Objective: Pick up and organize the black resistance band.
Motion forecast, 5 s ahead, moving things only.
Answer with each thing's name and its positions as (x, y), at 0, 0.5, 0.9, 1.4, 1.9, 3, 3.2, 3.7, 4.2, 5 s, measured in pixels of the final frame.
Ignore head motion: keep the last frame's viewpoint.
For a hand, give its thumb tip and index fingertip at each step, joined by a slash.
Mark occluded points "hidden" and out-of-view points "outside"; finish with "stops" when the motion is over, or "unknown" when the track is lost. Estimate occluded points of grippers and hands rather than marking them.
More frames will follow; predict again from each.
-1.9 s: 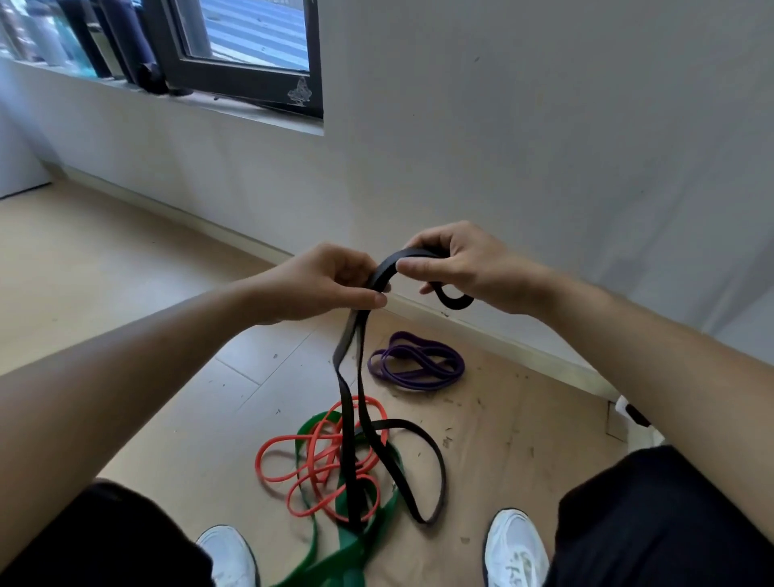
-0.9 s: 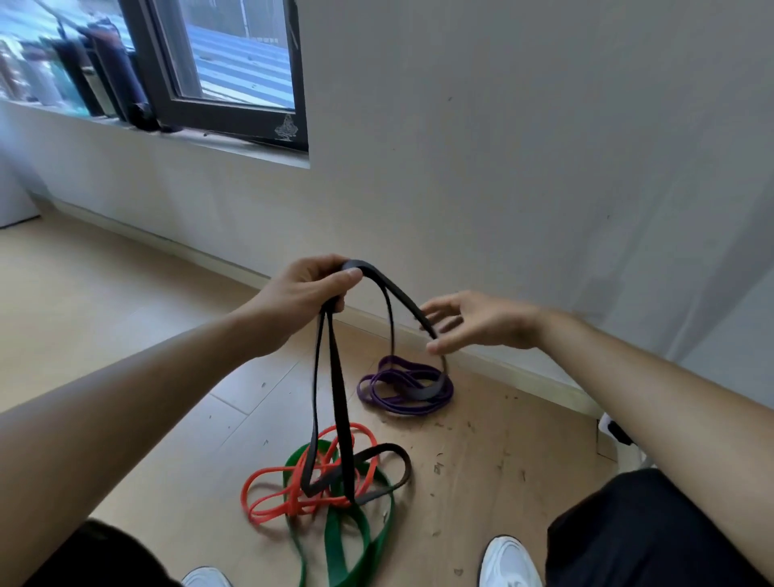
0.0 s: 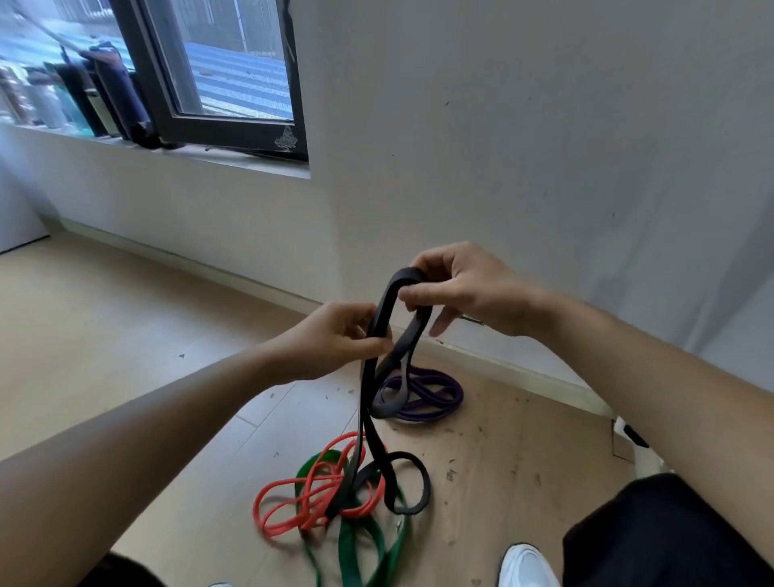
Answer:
black resistance band: (377, 333) (393, 277) (380, 265) (380, 273) (393, 283) (384, 314) (401, 322) (407, 320) (378, 297) (395, 310)
left hand: (389, 346)/(394, 339) (362, 332)/(374, 332) (376, 282)/(392, 277) (366, 325)/(373, 314) (389, 296)/(392, 271) (428, 335)/(421, 290) (442, 340)/(442, 312) (416, 352)/(414, 345) (382, 327)/(386, 321) (385, 378)/(399, 362)
right hand: (404, 296)/(404, 295) (456, 268)/(458, 262) (403, 315)/(397, 297) (415, 259)/(411, 262) (401, 300)/(397, 289) (422, 248)/(415, 233) (434, 229)/(421, 217) (485, 208)/(479, 208) (470, 327)/(456, 310) (428, 290)/(422, 288)

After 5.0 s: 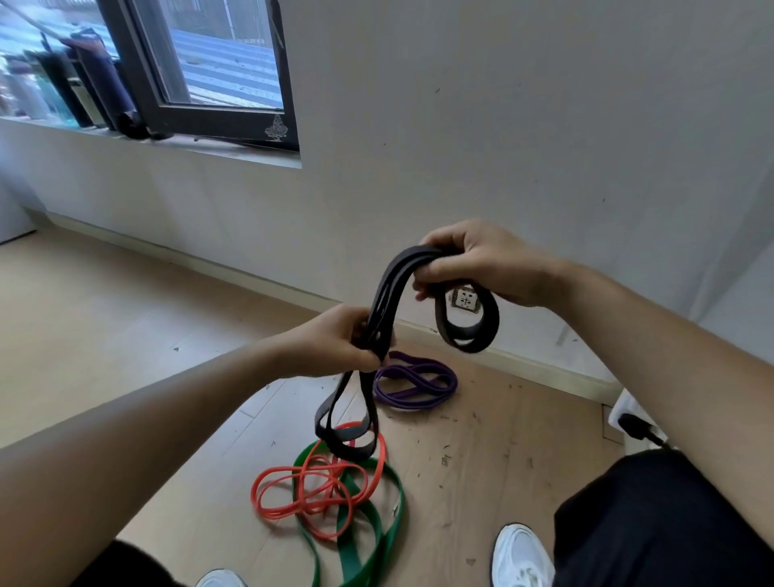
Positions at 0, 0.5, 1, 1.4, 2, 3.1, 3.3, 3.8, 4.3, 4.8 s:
black resistance band: (387, 297) (407, 279) (410, 291) (407, 293) (407, 301) (401, 315) (417, 324) (403, 307) (404, 306) (400, 314)
left hand: (378, 363)/(391, 347) (372, 334)/(382, 312) (368, 336)/(375, 315) (386, 349)/(395, 324) (390, 322)/(402, 306) (377, 332)/(384, 317) (363, 321)/(371, 308) (403, 325)/(413, 321) (402, 330)/(417, 323) (401, 358)/(397, 351)
right hand: (419, 275)/(413, 274) (452, 277)/(452, 277) (444, 302)/(449, 301) (436, 298)/(446, 299) (436, 332)/(419, 323) (432, 344)/(415, 332) (440, 350)/(424, 338) (435, 315)/(419, 308) (430, 310)/(421, 310) (462, 268)/(448, 266)

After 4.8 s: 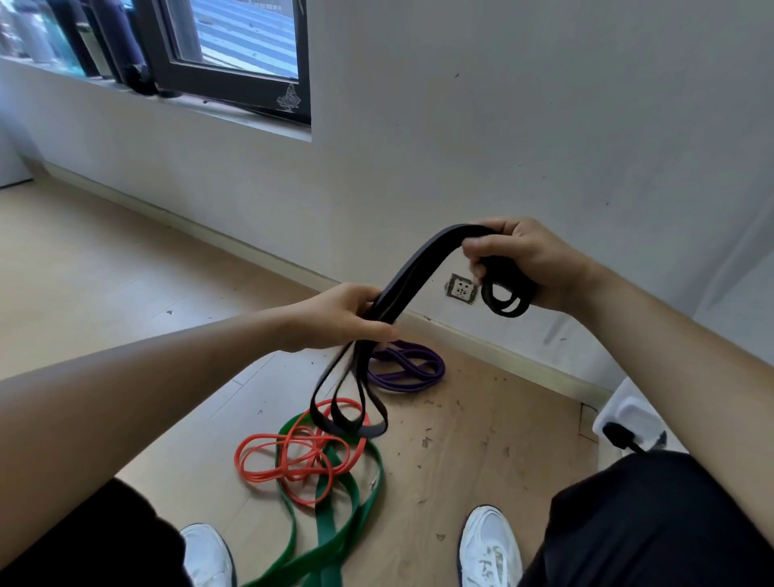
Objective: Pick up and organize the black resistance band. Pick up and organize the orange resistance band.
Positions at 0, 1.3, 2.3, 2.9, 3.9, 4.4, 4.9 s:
black resistance band: (399, 290) (402, 297) (399, 330) (425, 380) (410, 395) (425, 411) (425, 411)
orange resistance band: (302, 454) (302, 454) (302, 454) (302, 454) (302, 454) (325, 472) (301, 455)
left hand: (396, 333)/(393, 326) (402, 312)/(400, 308) (399, 373)/(392, 339) (413, 402)/(418, 382) (342, 415)/(335, 392) (311, 485)/(304, 482) (306, 408)/(296, 420)
right hand: (464, 251)/(451, 248) (411, 323)/(403, 305) (438, 310)/(427, 296) (462, 391)/(463, 381) (409, 410)/(407, 404) (362, 484)/(360, 477) (368, 443)/(368, 439)

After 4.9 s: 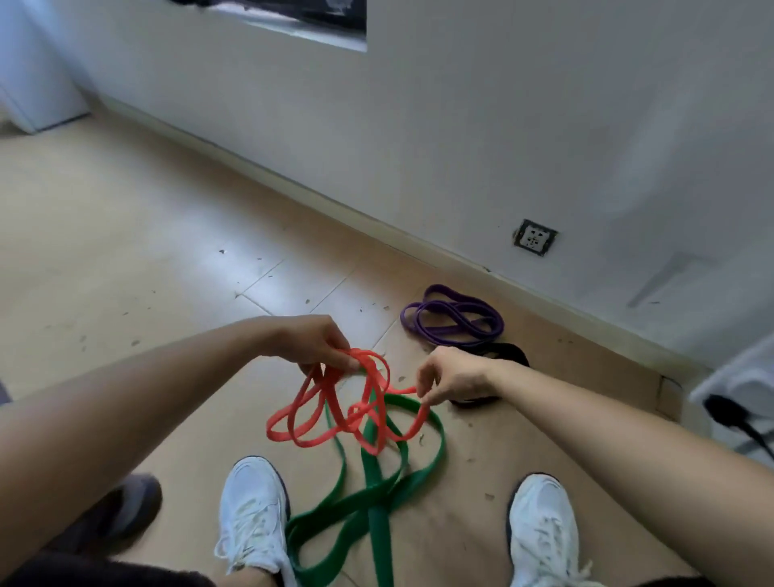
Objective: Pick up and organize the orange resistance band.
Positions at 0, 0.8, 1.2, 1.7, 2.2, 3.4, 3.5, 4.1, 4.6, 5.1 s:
orange resistance band: (351, 405) (447, 306) (418, 290) (452, 283) (449, 290) (455, 293) (435, 297) (467, 266) (498, 265) (490, 225)
left hand: (359, 363)/(348, 374) (415, 113)/(423, 146) (406, 109)/(405, 120) (359, 80)/(368, 88) (329, 94)/(331, 107) (386, 103)/(400, 114) (387, 75)/(405, 88) outside/(290, 6) (246, 103)/(258, 111) (227, 91)/(239, 94)
right hand: (423, 403)/(423, 399) (418, 222)/(411, 220) (402, 203)/(398, 180) (438, 239)/(436, 234) (471, 210)/(461, 210) (443, 216)/(437, 211) (433, 214)/(425, 206) (452, 237)/(462, 237) (485, 205)/(474, 212) (487, 193)/(463, 196)

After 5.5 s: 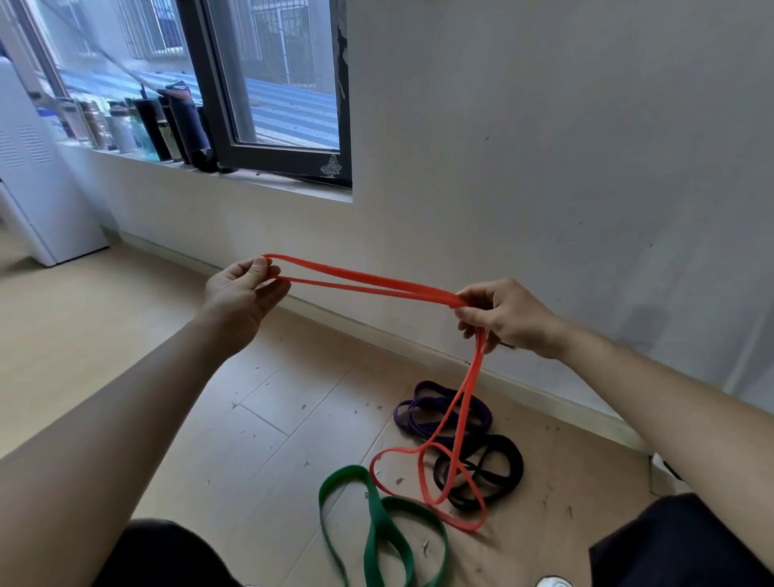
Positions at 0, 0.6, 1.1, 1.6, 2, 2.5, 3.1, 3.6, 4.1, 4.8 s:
orange resistance band: (479, 345) (487, 347) (451, 360) (446, 362) (469, 347) (434, 327) (412, 270) (422, 226) (434, 299) (404, 299)
left hand: (263, 261)/(270, 264) (288, 311)/(291, 292) (435, 325)/(432, 332) (385, 266)/(393, 278) (364, 293)/(366, 312) (426, 296)/(417, 318) (354, 268)/(356, 295) (386, 253)/(412, 290) (433, 285)/(426, 311) (368, 291)/(377, 320)
right hand: (458, 314)/(451, 311) (460, 306)/(451, 294) (430, 321)/(423, 307) (435, 350)/(434, 356) (443, 295)/(439, 306) (427, 354)/(426, 357) (456, 294)/(450, 297) (446, 271)/(440, 268) (428, 315)/(424, 309) (445, 332)/(440, 334)

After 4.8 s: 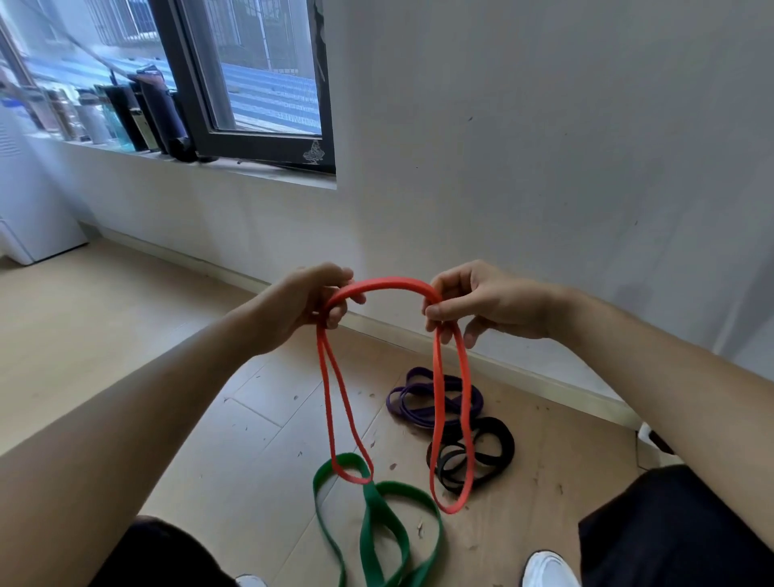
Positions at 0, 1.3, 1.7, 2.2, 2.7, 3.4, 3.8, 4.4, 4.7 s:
orange resistance band: (387, 283) (394, 259) (409, 259) (337, 251) (326, 242) (311, 241) (319, 250) (317, 247) (323, 242)
left hand: (349, 276)/(361, 306) (369, 279)/(368, 304) (392, 237)/(394, 266) (283, 204)/(291, 230) (284, 208)/(293, 234) (262, 208)/(272, 233) (290, 224)/(297, 247) (288, 222)/(296, 245) (277, 216)/(286, 241)
right hand: (430, 315)/(425, 318) (461, 284)/(443, 289) (432, 318)/(420, 317) (448, 363)/(438, 365) (454, 375)/(443, 364) (459, 347)/(443, 356) (452, 342)/(436, 344) (459, 319)/(446, 266) (475, 310)/(475, 264)

